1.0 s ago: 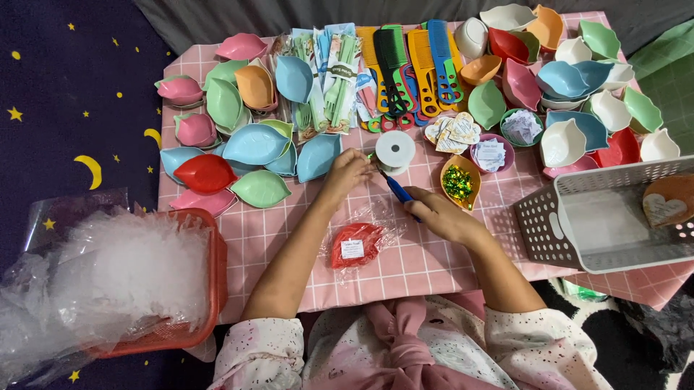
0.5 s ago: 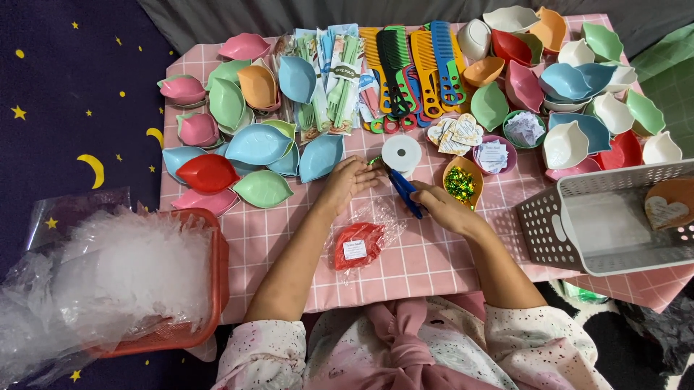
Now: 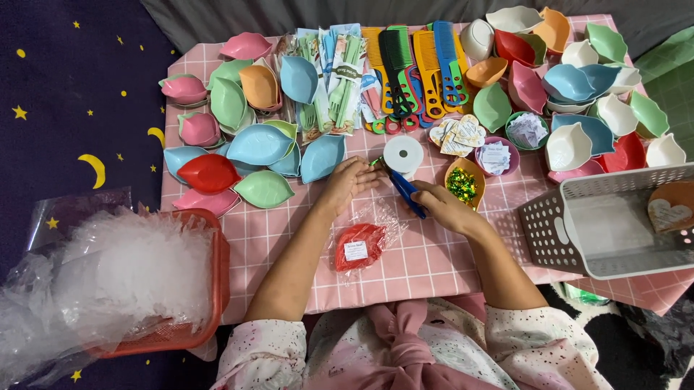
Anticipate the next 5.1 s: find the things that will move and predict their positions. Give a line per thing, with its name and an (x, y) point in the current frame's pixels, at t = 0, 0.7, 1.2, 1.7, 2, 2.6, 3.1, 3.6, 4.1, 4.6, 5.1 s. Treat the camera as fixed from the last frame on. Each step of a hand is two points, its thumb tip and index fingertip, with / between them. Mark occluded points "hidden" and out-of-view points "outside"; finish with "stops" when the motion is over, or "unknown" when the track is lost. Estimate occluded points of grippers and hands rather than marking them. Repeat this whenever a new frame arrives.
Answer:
blue-handled cutting pliers: (403, 188) (399, 183) (398, 183) (398, 186) (398, 189) (389, 180) (386, 175) (403, 199) stops
red leaf dish in clear bag: (360, 245) (360, 245) (360, 245) (360, 245) (360, 245) (360, 245) (360, 245) (384, 212) (386, 197) (367, 194) (364, 186)
white spool of twist tie: (402, 156) (402, 156) (404, 155) (408, 155) (398, 142) stops
left hand: (367, 164)/(368, 165) (376, 164)/(375, 162) (375, 165)/(375, 164) (371, 170)/(372, 167) (362, 163)/(362, 160) (356, 186)/(356, 186) (368, 207)/(364, 202) (376, 191)/(381, 184) (364, 160)/(371, 159) (365, 175)/(363, 165) (354, 171)/(361, 161)
right hand: (408, 198)/(403, 205) (405, 197)/(402, 197) (403, 198)/(401, 200) (403, 199)/(400, 195) (399, 203)/(403, 189) (393, 201)/(407, 169) (393, 196)/(405, 170) (412, 201)/(412, 192) (405, 170)/(403, 158) (373, 169)/(375, 158) (378, 168)/(372, 165)

